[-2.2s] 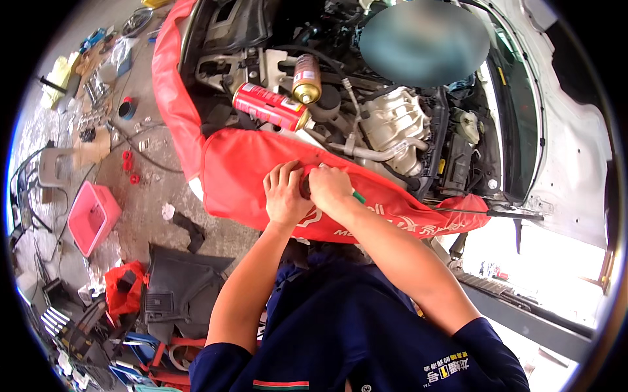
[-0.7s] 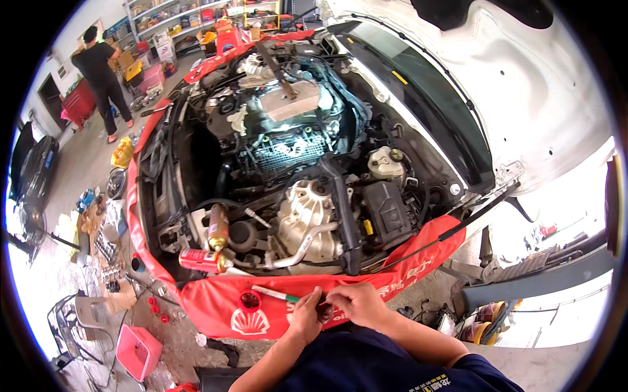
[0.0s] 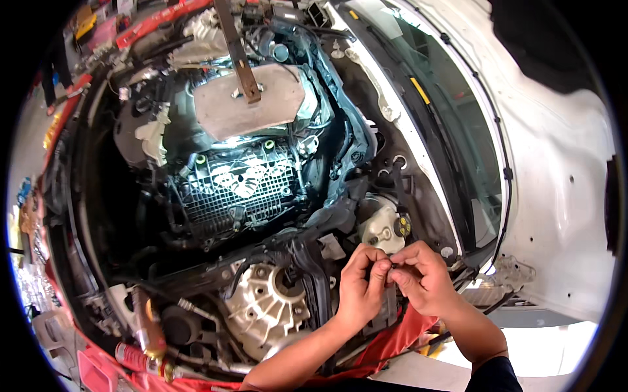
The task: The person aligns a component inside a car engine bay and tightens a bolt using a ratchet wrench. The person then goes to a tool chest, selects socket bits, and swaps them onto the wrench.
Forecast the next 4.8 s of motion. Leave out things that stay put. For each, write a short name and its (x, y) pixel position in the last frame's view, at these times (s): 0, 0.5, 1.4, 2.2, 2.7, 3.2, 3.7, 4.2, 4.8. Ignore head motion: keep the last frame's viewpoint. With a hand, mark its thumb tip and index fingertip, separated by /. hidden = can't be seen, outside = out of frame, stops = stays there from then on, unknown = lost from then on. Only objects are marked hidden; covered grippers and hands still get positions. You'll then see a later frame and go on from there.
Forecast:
left hand: (386, 259)/(383, 265) (380, 258)/(378, 257) (377, 261)/(378, 261) (378, 258)/(376, 260) (378, 259)/(375, 260) (377, 260)/(377, 261) (377, 260)/(376, 259) (376, 261)/(374, 260) (330, 194)/(319, 173)
right hand: (393, 273)/(391, 258) (341, 188)/(341, 185) (343, 203)/(346, 202) (345, 208)/(349, 200) (348, 202)/(347, 202) (346, 203)/(351, 200) (348, 205)/(351, 199) (345, 203)/(349, 200) (333, 181)/(324, 171)

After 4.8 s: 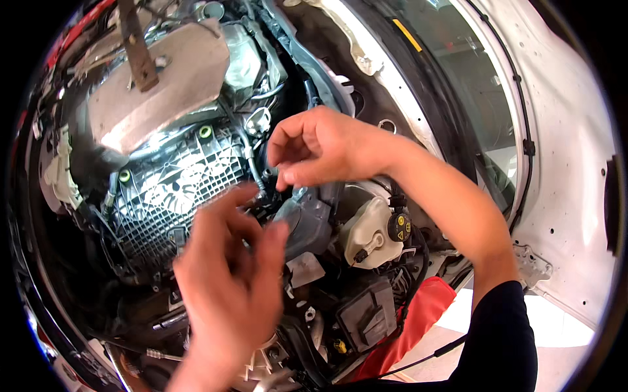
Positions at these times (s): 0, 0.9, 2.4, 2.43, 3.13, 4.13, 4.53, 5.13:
small black bolt: hidden (304, 206) (318, 202) (318, 201) hidden (317, 207) (316, 205) (313, 203)
black plastic partition panel: (306, 227) (322, 220) (328, 220) (329, 220) (327, 222) stops
left hand: (279, 224)/(254, 188) (305, 212)/(303, 203) (314, 212)/(312, 201) (313, 212)/(311, 201) (311, 208)/(309, 198) (316, 214)/(313, 206) (313, 212)/(311, 204) (309, 209)/(308, 201)
right hand: (289, 184)/(274, 166) (333, 271)/(343, 171) (318, 268)/(325, 210) (318, 268)/(324, 210) (318, 271)/(321, 209) (315, 266)/(320, 212) (313, 269)/(318, 210) (314, 262)/(319, 210)

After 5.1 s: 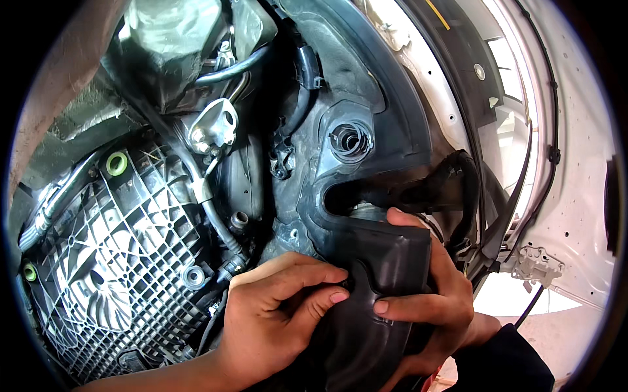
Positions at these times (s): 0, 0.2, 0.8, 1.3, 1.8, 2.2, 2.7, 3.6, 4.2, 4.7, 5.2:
left hand: (342, 293)/(338, 279) (339, 289)/(333, 275) (343, 296)/(339, 281) (337, 291)/(333, 273) (344, 296)/(350, 278) (350, 297)/(356, 277) (351, 293)/(343, 277) (345, 297)/(347, 276) (350, 296)/(343, 278) (258, 248)/(275, 236) (281, 233)/(286, 224)
right hand: (374, 373)/(379, 311) (374, 374)/(381, 308) (373, 383)/(411, 227) (382, 349)/(391, 306) (388, 350)/(390, 304) (387, 352)/(388, 309) (381, 352)/(388, 308) (373, 361)/(393, 316) (376, 379)/(387, 319) (365, 361)/(391, 314) (381, 357)/(390, 312)

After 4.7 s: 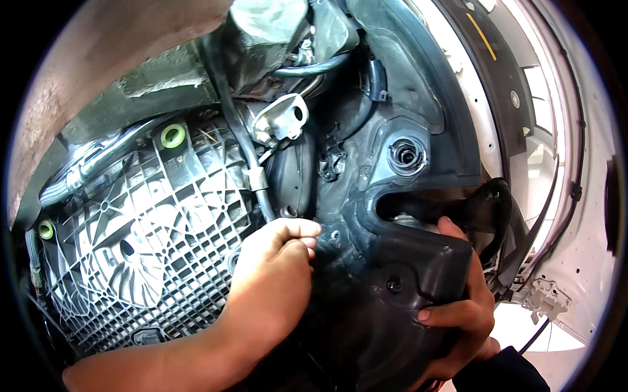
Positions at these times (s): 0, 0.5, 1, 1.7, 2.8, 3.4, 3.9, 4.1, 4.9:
left hand: (301, 244)/(318, 234) (318, 233)/(322, 225) (323, 234)/(322, 228) (325, 238)/(325, 237) (329, 235)/(314, 236) (310, 241)/(315, 234) (323, 235)/(314, 234) stops
right hand: (389, 361)/(425, 315) (407, 358)/(422, 314) (409, 357)/(422, 315) (394, 377)/(423, 315) (394, 374)/(421, 316) (389, 380)/(420, 317) stops

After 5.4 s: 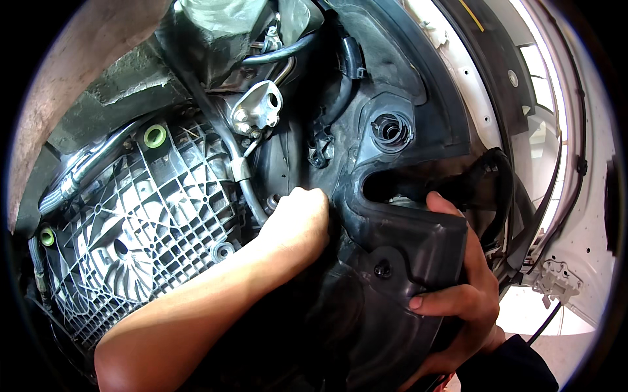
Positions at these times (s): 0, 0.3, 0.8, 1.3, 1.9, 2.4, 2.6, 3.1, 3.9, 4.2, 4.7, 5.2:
black plastic partition panel: (398, 297) (398, 298) (400, 299) (400, 300) (341, 318) stops
left hand: (322, 220)/(315, 217) (321, 226)/(308, 225) (318, 224)/(313, 220) (321, 223)/(311, 221) (305, 230)/(312, 220) unknown
right hand: (386, 374)/(419, 303) (386, 375)/(417, 304) (387, 374)/(418, 302) (387, 376)/(417, 305) (416, 360)/(433, 270) (389, 241)/(381, 226) (386, 205)/(386, 195) (355, 180)/(350, 145) outside outside outside outside

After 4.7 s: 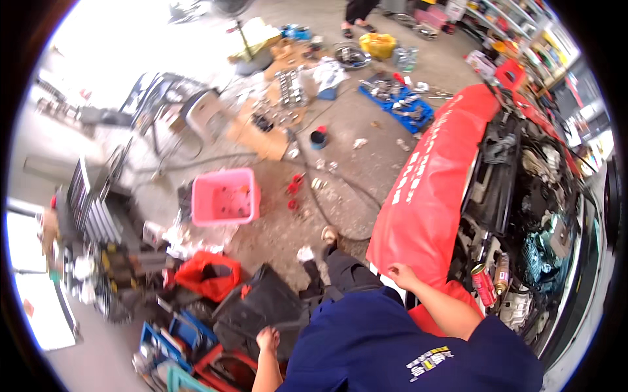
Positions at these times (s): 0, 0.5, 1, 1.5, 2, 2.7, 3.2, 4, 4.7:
chrome socket bit: hidden hidden hidden hidden (421, 342) (513, 312) (542, 295) (542, 303) (542, 303)
left hand: (272, 322)/(274, 319) (275, 231)/(274, 234) (303, 209)/(298, 212) (322, 216)/(321, 219) (420, 341)/(413, 339) (535, 323)/(533, 321) (542, 298)/(540, 295) (543, 304)/(541, 305) (544, 304)/(542, 303)
right hand: (394, 273)/(394, 268) (381, 219)/(382, 218) (363, 248)/(365, 248) (343, 256)/(347, 254) (422, 347)/(427, 341) (510, 351)/(512, 346) (526, 325)/(528, 316) (538, 317)/(539, 311) (538, 316)/(539, 310)

